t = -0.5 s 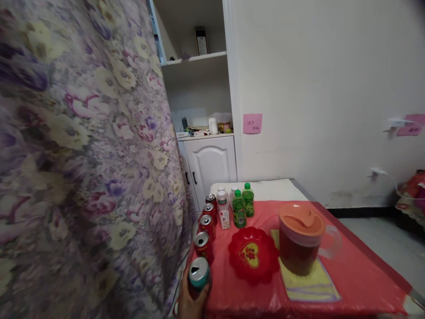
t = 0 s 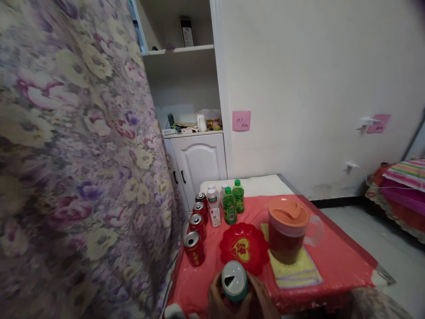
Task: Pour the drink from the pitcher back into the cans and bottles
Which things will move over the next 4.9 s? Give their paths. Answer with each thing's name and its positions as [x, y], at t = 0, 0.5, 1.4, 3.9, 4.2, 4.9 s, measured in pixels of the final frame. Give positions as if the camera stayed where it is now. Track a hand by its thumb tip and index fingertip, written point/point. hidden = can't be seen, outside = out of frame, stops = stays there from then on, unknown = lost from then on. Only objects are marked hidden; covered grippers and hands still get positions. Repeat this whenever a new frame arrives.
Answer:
teal drink can: [234, 284] [259, 289] [257, 267] [237, 238] [236, 237] [239, 242]
clear pitcher with orange lid: [287, 229] [287, 229] [287, 229] [284, 229] [280, 225] [277, 242]
left hand: [240, 292]/[220, 274] [258, 300]/[247, 271] [262, 287]/[257, 247] [243, 248]/[236, 228] [243, 250]/[236, 228] [242, 258]/[236, 230]
right hand: [250, 297]/[240, 276] [255, 308]/[256, 267] [257, 285]/[257, 248] [309, 214]/[316, 230] [304, 211]/[307, 226] [294, 217]/[311, 231]

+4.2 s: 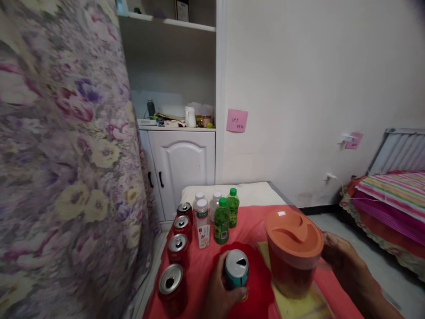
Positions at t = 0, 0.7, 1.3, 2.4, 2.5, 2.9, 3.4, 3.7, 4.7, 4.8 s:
teal drink can: [236, 270] [241, 278] [241, 280] stops
clear pitcher with orange lid: [293, 252] [295, 279] [294, 282] [296, 284] [296, 285] [300, 285] stops
left hand: [248, 291]/[235, 255] [247, 305]/[235, 259] [250, 306]/[239, 259] [249, 308]/[239, 261] [250, 308]/[239, 262] [247, 308]/[240, 263] stops
right hand: [327, 236]/[331, 255] [321, 247]/[341, 266] [317, 250]/[340, 265] [317, 249]/[341, 267] [318, 249]/[341, 267] [322, 249]/[347, 267] stops

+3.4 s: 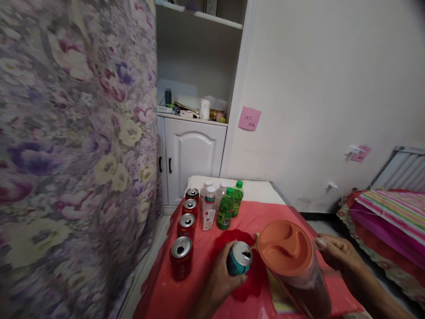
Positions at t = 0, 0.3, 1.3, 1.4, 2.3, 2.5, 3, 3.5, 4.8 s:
clear pitcher with orange lid: [293, 267] [293, 267] [293, 267] [293, 267] [295, 268] [294, 268] [295, 269] [294, 269] [290, 240]
right hand: [317, 237]/[336, 255] [317, 238]/[337, 256] [316, 237]/[337, 256] [317, 238]/[337, 256] [316, 237]/[339, 255] [315, 237]/[338, 255] [315, 237]/[339, 255] [313, 239]/[336, 255] [326, 232]/[331, 251]

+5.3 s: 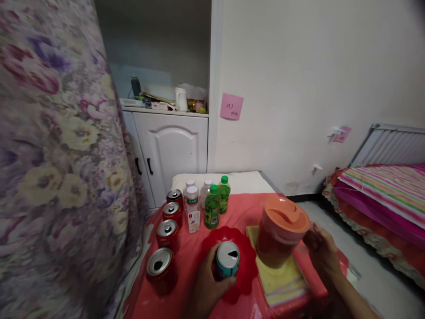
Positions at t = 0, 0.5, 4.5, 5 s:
teal drink can: [227, 261] [229, 262] [279, 194] [279, 194]
left hand: [233, 279]/[224, 244] [234, 281]/[225, 247] [162, 274]/[143, 259] [170, 278]/[154, 260]

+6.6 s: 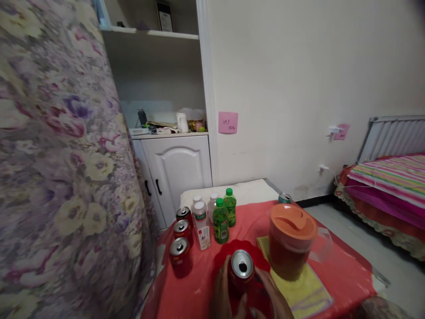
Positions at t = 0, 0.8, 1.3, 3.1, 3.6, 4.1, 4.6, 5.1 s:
clear pitcher with orange lid: [291, 241] [291, 241] [291, 241] hidden hidden [307, 251] [291, 265] [290, 268]
left hand: [235, 291]/[228, 263] [243, 292]/[234, 263] [243, 300]/[233, 262] unknown
right hand: [253, 306]/[250, 269] [247, 293]/[249, 259] [245, 302]/[241, 260] unknown

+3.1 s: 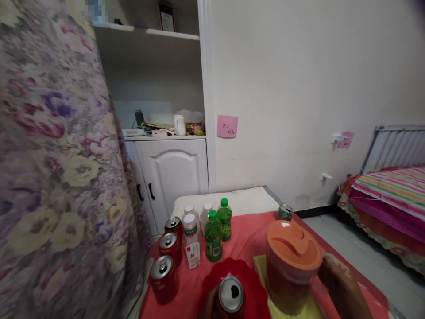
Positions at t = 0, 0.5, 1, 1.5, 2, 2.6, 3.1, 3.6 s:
clear pitcher with orange lid: hidden hidden [314, 290] [293, 309] [291, 313] [292, 312] [291, 318] [295, 312]
red drink can: hidden [227, 301] [235, 307] [235, 312] stops

